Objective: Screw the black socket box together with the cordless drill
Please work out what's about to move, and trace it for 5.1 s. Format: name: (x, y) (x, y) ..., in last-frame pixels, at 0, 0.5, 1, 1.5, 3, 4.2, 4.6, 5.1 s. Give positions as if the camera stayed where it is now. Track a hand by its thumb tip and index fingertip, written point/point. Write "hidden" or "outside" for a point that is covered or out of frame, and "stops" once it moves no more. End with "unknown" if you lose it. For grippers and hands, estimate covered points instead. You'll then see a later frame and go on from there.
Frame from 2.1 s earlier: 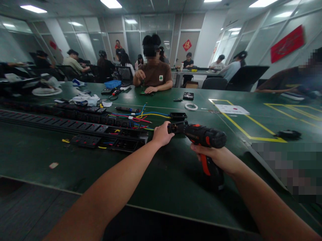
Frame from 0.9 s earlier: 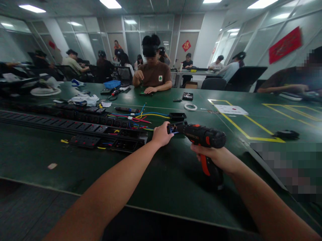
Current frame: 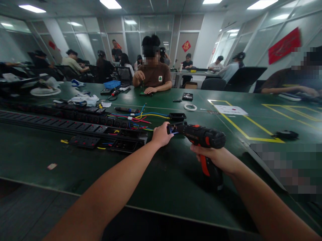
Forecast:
right hand: (190, 147)/(192, 147) (190, 147)/(190, 147) (189, 147)/(191, 147) (190, 147)/(189, 144) (190, 149)/(190, 147) (188, 149)/(189, 147) (187, 149)/(186, 142) (188, 148)/(186, 141)

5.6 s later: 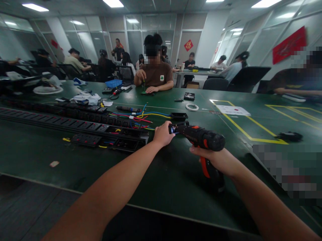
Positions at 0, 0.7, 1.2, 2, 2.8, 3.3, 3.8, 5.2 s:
right hand: (190, 148)/(188, 140) (190, 148)/(189, 143) (193, 148)/(190, 141) (193, 148)/(191, 143) (192, 148)/(192, 147) stops

